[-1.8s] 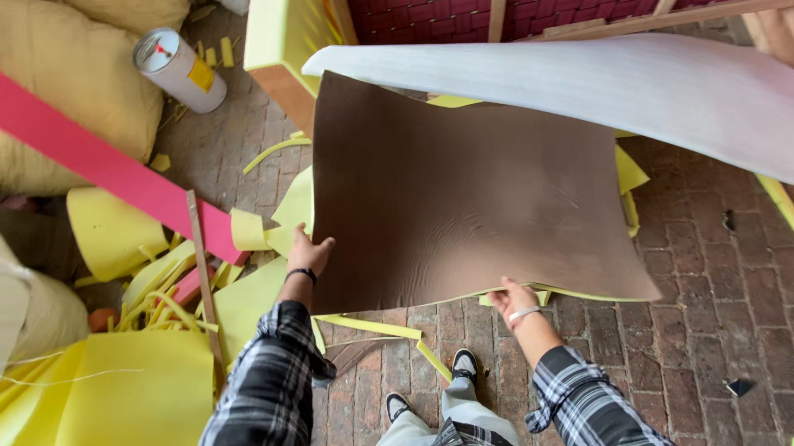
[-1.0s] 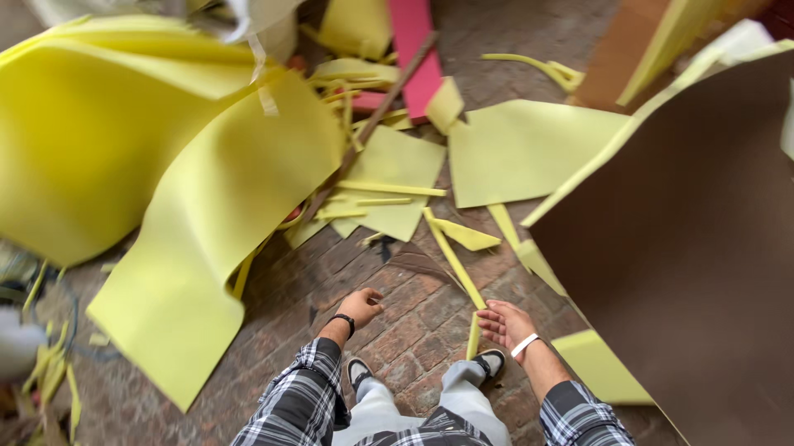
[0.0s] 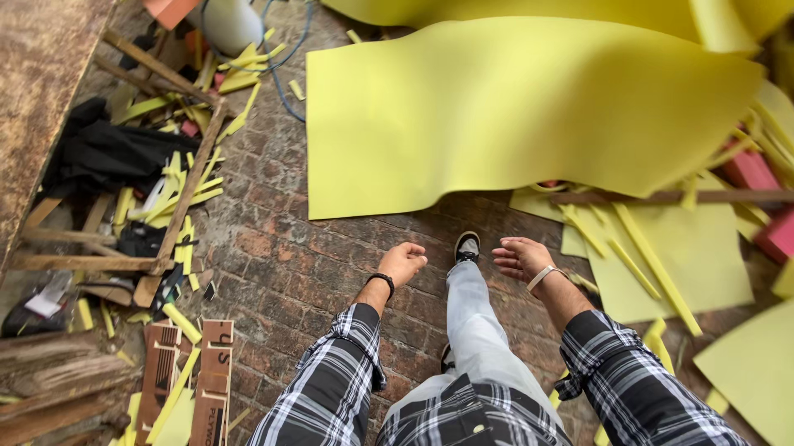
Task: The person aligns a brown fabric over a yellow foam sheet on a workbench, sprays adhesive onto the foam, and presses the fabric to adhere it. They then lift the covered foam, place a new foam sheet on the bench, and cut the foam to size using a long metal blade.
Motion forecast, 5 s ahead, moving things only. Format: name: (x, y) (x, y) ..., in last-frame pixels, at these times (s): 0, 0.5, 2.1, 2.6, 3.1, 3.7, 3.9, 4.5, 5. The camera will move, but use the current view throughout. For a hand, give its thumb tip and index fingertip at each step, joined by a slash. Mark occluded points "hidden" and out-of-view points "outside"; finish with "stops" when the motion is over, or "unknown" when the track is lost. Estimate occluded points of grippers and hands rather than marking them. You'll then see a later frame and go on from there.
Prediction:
large yellow foam sheet: (521, 111) (521, 111) (416, 45) outside outside outside outside (9, 40) (20, 47)
left hand: (432, 254)/(427, 246) (417, 181)/(415, 180) (263, 59)/(264, 52) outside outside outside/(3, 177) outside (2, 203)/(23, 210) (2, 209)/(21, 220)
right hand: (502, 238)/(498, 236) (452, 163)/(451, 169) outside outside unknown

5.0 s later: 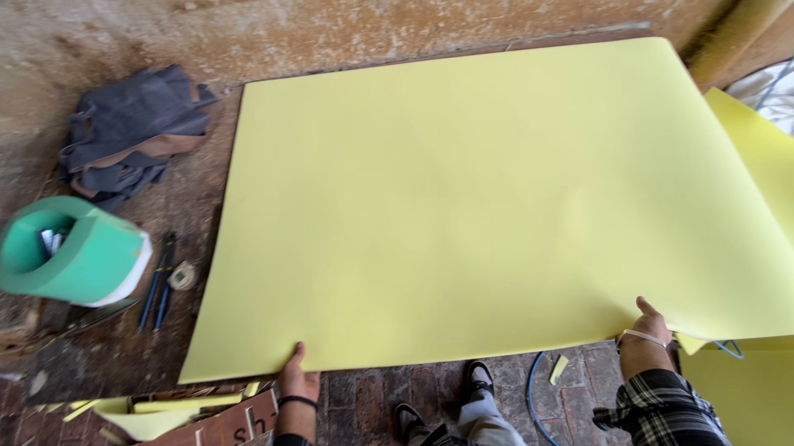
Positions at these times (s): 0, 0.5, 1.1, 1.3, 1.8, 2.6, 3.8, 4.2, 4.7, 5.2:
large yellow foam sheet: (471, 211) (494, 207) (468, 210) (467, 203) (484, 205) (473, 194) (429, 155) stops
brown fabric with gray backing: (139, 124) (139, 124) (139, 124) (139, 124) (139, 124) (139, 124) (139, 124) (116, 107) (208, 162) (232, 172)
left hand: (301, 341)/(298, 341) (305, 340)/(300, 337) (262, 354)/(266, 355) (272, 353)/(272, 364) (309, 341)/(306, 336) (299, 356)/(268, 383) (202, 231)/(199, 222) (135, 126)/(144, 121) (241, 225)/(248, 218) (279, 228)/(286, 227)
right hand: (645, 290)/(655, 303) (717, 250)/(716, 249) (629, 277)/(636, 278) (624, 283)/(631, 288) (610, 299)/(612, 294) (517, 350)/(521, 372) (278, 293)/(294, 234) (277, 292)/(295, 234) (268, 264)/(290, 242) (311, 210)/(295, 231)

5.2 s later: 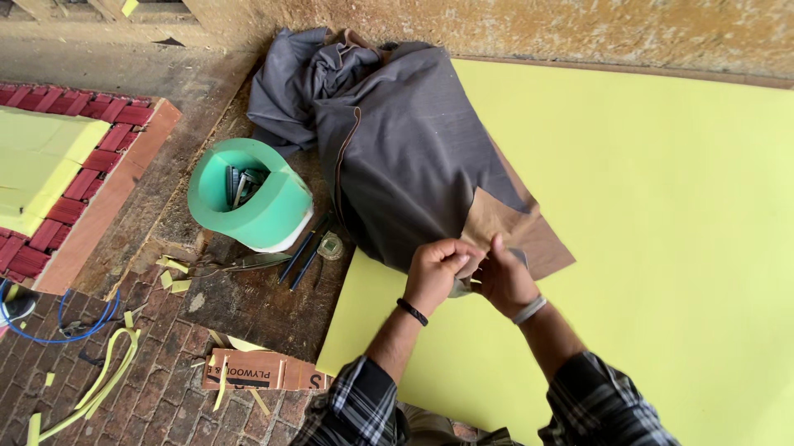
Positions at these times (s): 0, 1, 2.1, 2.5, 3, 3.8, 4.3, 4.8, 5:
brown fabric with gray backing: (434, 173) (624, 326) (569, 301) (518, 276) (518, 276) (611, 326) (642, 342) (602, 284) (575, 248)
crumpled gray fabric: (295, 87) (295, 87) (295, 87) (341, 100) (323, 99) (303, 116) stops
left hand: (469, 255)/(480, 259) (362, 235)/(346, 220) (385, 217)/(369, 192) (386, 156)/(380, 120) (327, 135)/(318, 99) (416, 313)/(395, 292) (404, 307)/(394, 308) (345, 204)/(349, 201) (338, 194)/(343, 181)
right hand: (500, 237)/(467, 249) outside (419, 308)/(438, 253) (396, 322)/(430, 255) (396, 324)/(432, 258) (551, 383)/(554, 370) (624, 414)/(620, 410) (710, 301)/(705, 309) outside

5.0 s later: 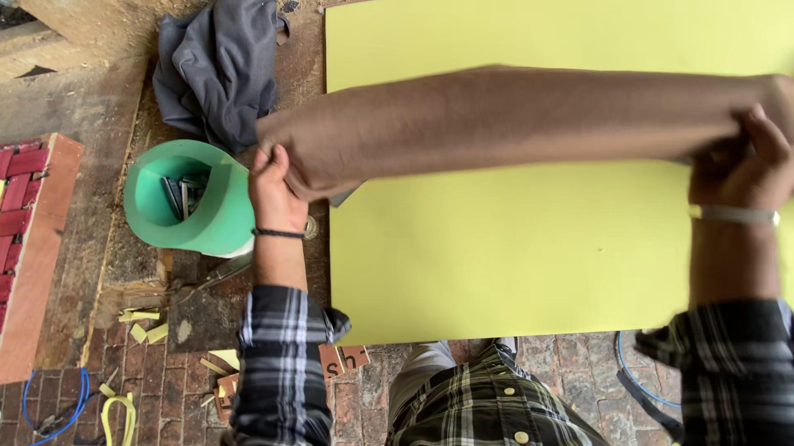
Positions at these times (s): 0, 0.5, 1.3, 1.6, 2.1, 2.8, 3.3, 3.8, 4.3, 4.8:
brown fabric with gray backing: (521, 121) (549, 210) (529, 223) (534, 226) (538, 209) (525, 209) (539, 182) (550, 194) (465, 184) (419, 199)
left hand: (283, 152)/(283, 137) (354, 270)/(352, 278) (345, 288)/(335, 291) (345, 288)/(333, 293) (336, 283)/(327, 281) (384, 205)/(371, 193) (451, 249)/(456, 243) (403, 180)/(404, 179) (331, 217)/(325, 211) (352, 253)/(339, 247)
right hand: (729, 132)/(725, 146) (602, 292)/(613, 286) (585, 295)/(588, 295) (587, 305)/(592, 312) (570, 330)/(593, 357) (456, 227)/(455, 231) (464, 216)/(463, 215) (454, 256)/(461, 256) (368, 131)/(365, 130) (365, 102)/(363, 98)

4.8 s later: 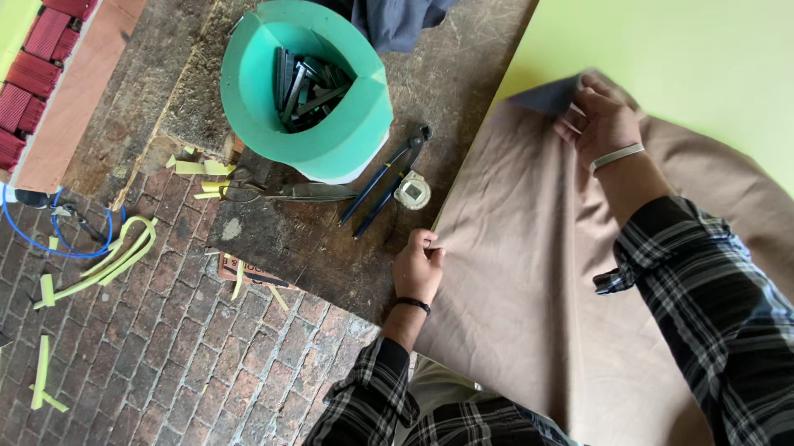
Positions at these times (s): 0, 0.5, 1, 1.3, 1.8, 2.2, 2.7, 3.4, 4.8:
brown fabric with gray backing: (577, 266) (581, 245) (593, 248) (634, 284) (654, 302) (660, 310) (670, 312) (684, 330) (685, 320)
left hand: (440, 249)/(430, 236) (435, 248)/(432, 246) (488, 261)/(492, 231) (549, 170)/(552, 127) (548, 147)/(548, 99) (564, 163)/(571, 122) (571, 348)/(596, 317) (531, 381)/(551, 349) (410, 293)/(391, 283)
right hand: (577, 88)/(574, 76) (546, 91)/(565, 70) (574, 92)/(590, 78) (746, 204)/(764, 191) outside (618, 264)/(649, 229) (575, 392)/(603, 357) outside outside

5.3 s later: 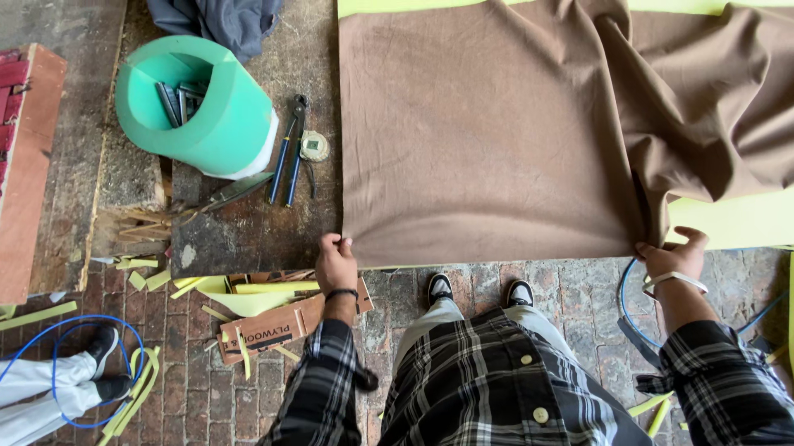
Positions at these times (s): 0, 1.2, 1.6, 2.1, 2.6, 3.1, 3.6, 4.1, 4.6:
brown fabric with gray backing: (552, 130) (547, 148) (540, 145) (535, 129) (529, 136) (526, 151) (546, 155) (568, 145) (508, 119)
left hand: (346, 239)/(336, 239) (402, 100)/(375, 75) (394, 92)/(364, 67) (472, 102)/(460, 100) (456, 115)/(448, 83) (395, 75)/(372, 46) (473, 113)/(460, 78) (553, 169)/(550, 134) (521, 175)/(522, 172)
right hand: (636, 244)/(679, 230) (518, 68)/(525, 46) (561, 33)/(567, 30) (467, 143)/(481, 104) (477, 183)/(489, 145) (520, 64)/(544, 35) (609, 148)/(635, 144) (600, 132)/(614, 118) (429, 181)/(426, 142)

